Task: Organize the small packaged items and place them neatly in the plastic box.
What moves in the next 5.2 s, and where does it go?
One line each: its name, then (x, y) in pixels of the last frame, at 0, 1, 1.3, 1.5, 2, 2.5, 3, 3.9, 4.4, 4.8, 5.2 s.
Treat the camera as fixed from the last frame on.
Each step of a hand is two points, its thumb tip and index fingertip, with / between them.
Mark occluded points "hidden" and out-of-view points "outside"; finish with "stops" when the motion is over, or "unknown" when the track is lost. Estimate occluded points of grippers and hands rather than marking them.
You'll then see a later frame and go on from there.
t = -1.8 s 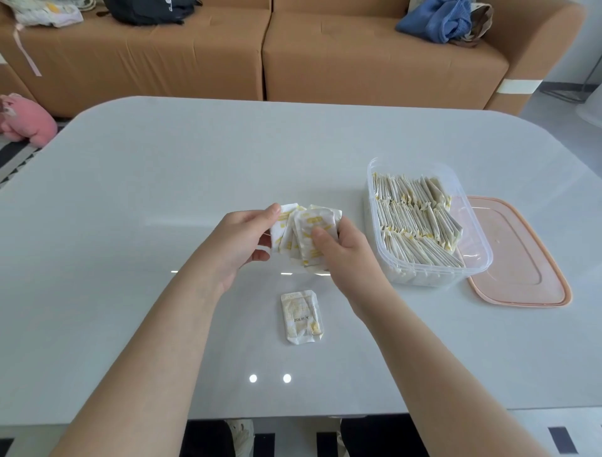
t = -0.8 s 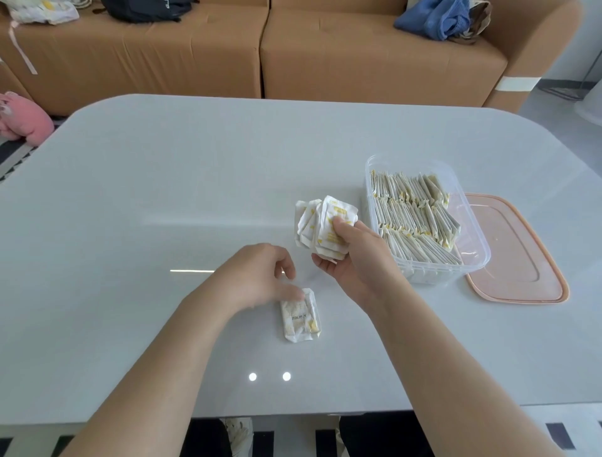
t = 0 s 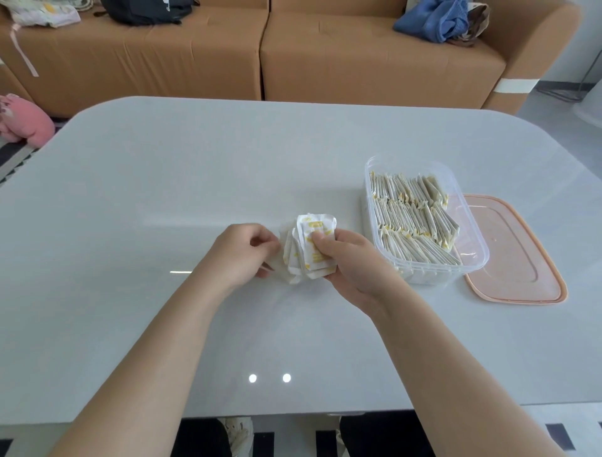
bunch of white and yellow packets: (311, 246) (302, 223) (306, 235) (305, 236) (305, 231) (300, 239) (345, 212) (449, 232) (454, 231) (453, 232) (436, 249)
left hand: (275, 242)/(279, 249) (287, 254)/(317, 223) (295, 243)/(312, 235) (289, 214)/(289, 232) (289, 209)/(321, 223) (289, 202)/(306, 211) (281, 217)/(294, 206) (379, 281)/(373, 267) (417, 283)/(426, 260) (415, 284)/(408, 281) (416, 278)/(392, 285)
right hand: (312, 234)/(297, 240) (304, 229)/(304, 217) (302, 240)/(306, 226) (308, 242)/(308, 230) (308, 237)/(306, 228) (301, 242)/(304, 225) (340, 219)/(346, 219) (444, 231)/(444, 236) (449, 231)/(452, 234) (448, 233)/(457, 237) (433, 245)/(444, 246)

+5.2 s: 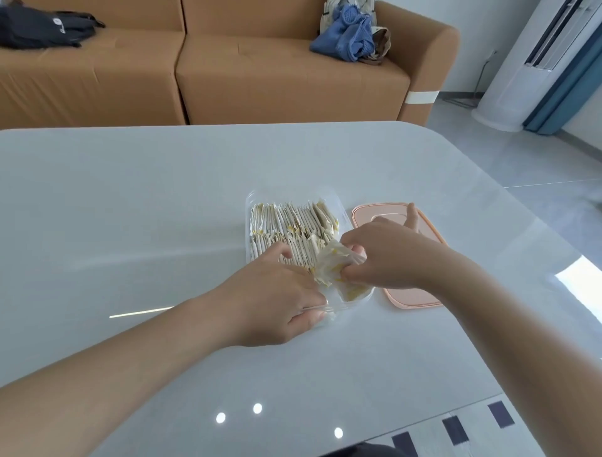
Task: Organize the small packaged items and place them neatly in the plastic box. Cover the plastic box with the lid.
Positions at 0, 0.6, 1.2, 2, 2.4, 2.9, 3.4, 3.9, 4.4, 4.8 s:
bunch of white and yellow packets: (340, 269) (338, 277) (325, 280) (330, 281) (327, 285) (333, 293) hidden hidden hidden hidden
clear plastic box of packets: (304, 256) (304, 256) (304, 256) (304, 256) (304, 256) (304, 256) (304, 256) (293, 264) (230, 316) (238, 365)
pink plastic lid: (405, 253) (405, 253) (405, 253) (405, 253) (405, 253) (405, 253) (405, 253) (386, 213) (265, 233) (258, 238)
left hand: (323, 304)/(309, 311) (325, 308)/(322, 309) (322, 312)/(313, 302) (306, 318)/(306, 293) (303, 322)/(309, 283) (309, 316)/(329, 271) (315, 315)/(339, 274) (295, 315)/(283, 293) (201, 288)/(208, 274) (207, 265)/(220, 273)
right hand: (341, 263)/(351, 264) (342, 266)/(338, 256) (327, 273)/(343, 275) (326, 297)/(351, 281) (324, 293)/(348, 285) (337, 274)/(328, 284) (395, 282)/(393, 286) (394, 238)/(395, 249) (267, 284)/(273, 285) (327, 237)/(344, 217)

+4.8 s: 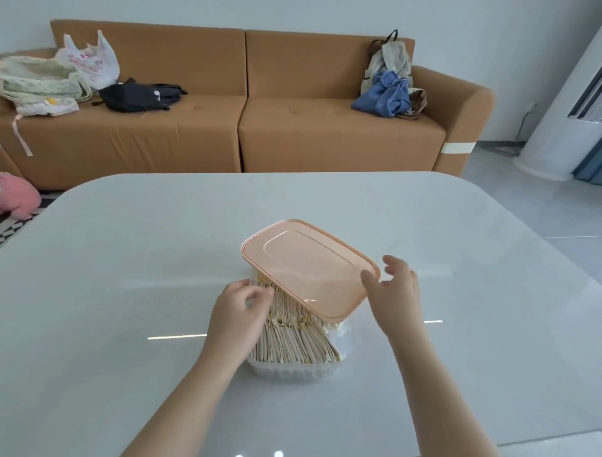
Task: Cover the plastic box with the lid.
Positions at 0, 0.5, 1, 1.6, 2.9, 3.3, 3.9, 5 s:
clear plastic box of packets: (298, 325) (298, 325) (298, 325) (298, 325) (298, 325) (298, 325) (298, 325) (295, 359)
pink plastic lid: (309, 269) (298, 229) (299, 271) (301, 284) (298, 298) (297, 298) (297, 299) (297, 290)
left hand: (269, 287)/(278, 294) (256, 258)/(259, 263) (256, 269)/(261, 268) (247, 266)/(252, 248) (242, 284)/(249, 287) (241, 287)/(237, 307) (241, 279)/(251, 288) (243, 283)/(241, 298)
right hand: (367, 272)/(381, 256) (360, 273)/(357, 267) (353, 258)/(340, 248) (349, 276)/(329, 258) (350, 286)/(341, 267) (349, 285)/(339, 269) (349, 282)/(337, 268) (344, 289)/(324, 281)

